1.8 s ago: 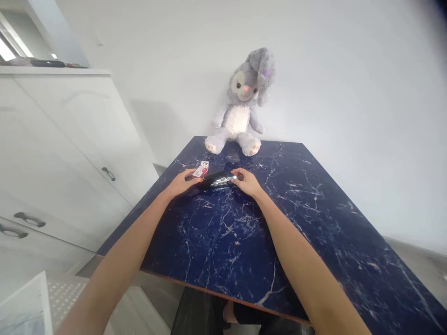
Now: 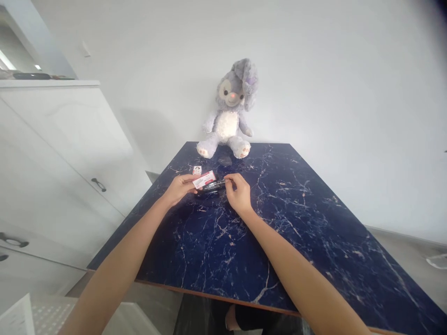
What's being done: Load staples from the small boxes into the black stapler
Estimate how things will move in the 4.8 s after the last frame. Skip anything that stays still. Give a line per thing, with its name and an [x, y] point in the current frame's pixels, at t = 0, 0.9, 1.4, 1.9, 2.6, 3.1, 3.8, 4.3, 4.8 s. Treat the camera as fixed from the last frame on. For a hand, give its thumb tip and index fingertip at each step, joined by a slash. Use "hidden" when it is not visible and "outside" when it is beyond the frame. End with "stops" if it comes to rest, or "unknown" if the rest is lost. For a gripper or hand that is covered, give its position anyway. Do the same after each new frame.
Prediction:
red and white staple box: [204, 180] [213, 184] [217, 184] [220, 186] [225, 185] [224, 189] [190, 183] [192, 188] hidden
left hand: [201, 183]/[203, 177] [202, 185]/[203, 177] [203, 184]/[204, 178] [203, 184]/[203, 178] [207, 186]/[208, 180] [210, 191]/[210, 183] [184, 179]/[189, 175] [198, 192]/[198, 186] [200, 192]/[198, 186]
right hand: [230, 181]/[223, 180] [226, 180]/[226, 173] [223, 181]/[220, 178] [222, 182]/[219, 180] [224, 181]/[222, 179] [218, 188]/[213, 182] [228, 188]/[231, 176] [226, 189]/[229, 176] [218, 191]/[220, 173]

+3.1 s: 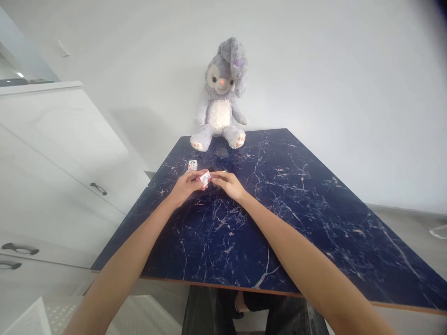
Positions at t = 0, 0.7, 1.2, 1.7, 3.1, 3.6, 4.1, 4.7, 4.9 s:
black stapler with orange button: [208, 179] [206, 177] [207, 178] [201, 179] [199, 176] [199, 176] [199, 177] [200, 172] [198, 172]
red and white staple box: [205, 179] [178, 177] [180, 182] hidden [168, 191] [168, 191] [168, 191] hidden hidden
red and white staple box: hidden [189, 173] [189, 173] [187, 174] [178, 172] [182, 178] stops
left hand: [204, 184]/[204, 177] [179, 175]/[183, 170] [194, 187]/[193, 181] [196, 187]/[194, 181] [177, 172]/[176, 168] [183, 181]/[183, 175] [187, 186]/[189, 177] [186, 185]/[185, 174] [186, 179]/[187, 170]
right hand: [212, 181]/[208, 175] [224, 179]/[226, 167] [222, 181]/[224, 168] [214, 183]/[214, 165] [209, 183]/[207, 166] [210, 184]/[207, 166] [205, 188]/[205, 167] [206, 185]/[208, 168] [204, 188]/[202, 170]

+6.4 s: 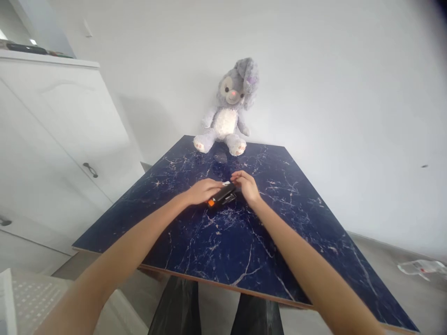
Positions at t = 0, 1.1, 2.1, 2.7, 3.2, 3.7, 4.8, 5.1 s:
left hand: [219, 187]/[227, 187] [213, 194]/[219, 183] [212, 195]/[218, 184] [211, 196]/[217, 183] [212, 196]/[218, 184] [211, 196]/[217, 186] [212, 195]/[215, 190] [213, 197]/[215, 191]
right hand: [239, 180]/[232, 177] [231, 205]/[237, 197] [232, 206]/[233, 199] [239, 206]/[241, 205] [241, 206]/[242, 204] [240, 206]/[241, 204] [238, 207]/[244, 205] [239, 206]/[245, 206]

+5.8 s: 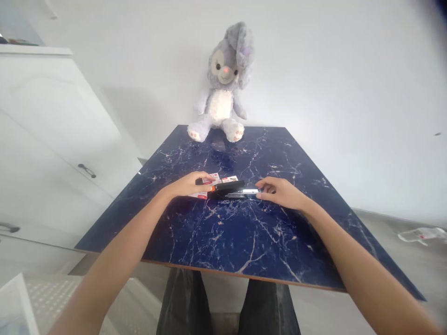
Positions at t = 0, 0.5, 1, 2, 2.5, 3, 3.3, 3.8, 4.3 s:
red and white staple box: [200, 195] [199, 191] [224, 189] [216, 177] [224, 187] [217, 180] [216, 176] [221, 177] [226, 182]
left hand: [211, 186]/[215, 180] [192, 196]/[197, 189] [217, 197]/[223, 182] [208, 171]/[211, 169] [216, 179]/[217, 178] [210, 173]/[211, 172] [209, 171]/[209, 169] [211, 176]/[211, 174] [214, 180]/[217, 176]
right hand: [259, 194]/[257, 190] [259, 191]/[257, 188] [232, 199]/[228, 186] [241, 194]/[237, 180] [238, 197]/[237, 195] [243, 194]/[242, 195] [253, 183]/[253, 184] [252, 183]/[248, 182] [251, 182]/[248, 180]

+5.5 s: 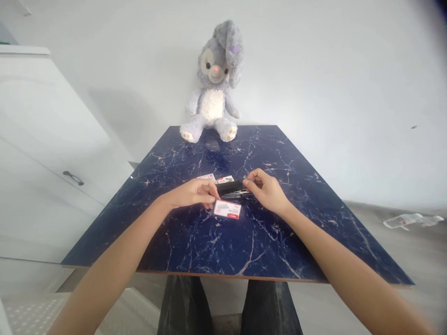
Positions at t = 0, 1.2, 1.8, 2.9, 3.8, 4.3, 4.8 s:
black stapler with orange button: [229, 189] [224, 191] [225, 191] [228, 193] [228, 193] [229, 192] [240, 196]
left hand: [216, 200]/[216, 199] [210, 180]/[207, 180] [209, 179]/[210, 178] [218, 205]/[224, 186] [219, 204]/[226, 188] [223, 206]/[229, 190] [212, 188]/[214, 180]
right hand: [246, 181]/[249, 181] [245, 190]/[241, 189] [246, 194]/[242, 186] [251, 192]/[258, 195] [251, 192]/[254, 196] [250, 188]/[251, 191] [253, 177]/[256, 184]

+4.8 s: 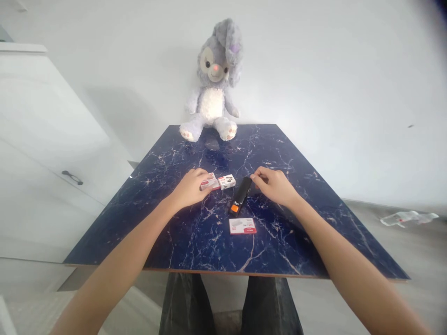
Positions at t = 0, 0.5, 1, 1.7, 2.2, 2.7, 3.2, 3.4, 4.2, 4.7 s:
red and white staple box: [242, 226] [242, 226] [242, 226] [242, 226] [239, 227] [234, 199] [226, 199] [226, 199] [233, 194] [232, 194]
red and white staple box: [209, 181] [221, 194] [223, 196] [225, 197] [227, 201] [225, 201] [224, 212] [224, 211] [232, 205] [232, 205]
left hand: [212, 187]/[215, 179] [221, 195]/[226, 189] [217, 200]/[227, 178] [217, 202]/[225, 183] [229, 214]/[234, 197] [226, 217]/[235, 179] [224, 218]/[228, 174] [224, 219]/[223, 177] [236, 210]/[234, 183] [240, 209]/[226, 183]
right hand: [253, 176]/[256, 183] [244, 185]/[241, 176] [241, 195]/[241, 173] [246, 194]/[243, 170] [231, 227]/[246, 217] [235, 211]/[232, 200] [226, 173]/[234, 172] [226, 182]/[229, 176] [242, 179]/[243, 185] [242, 178]/[247, 187]

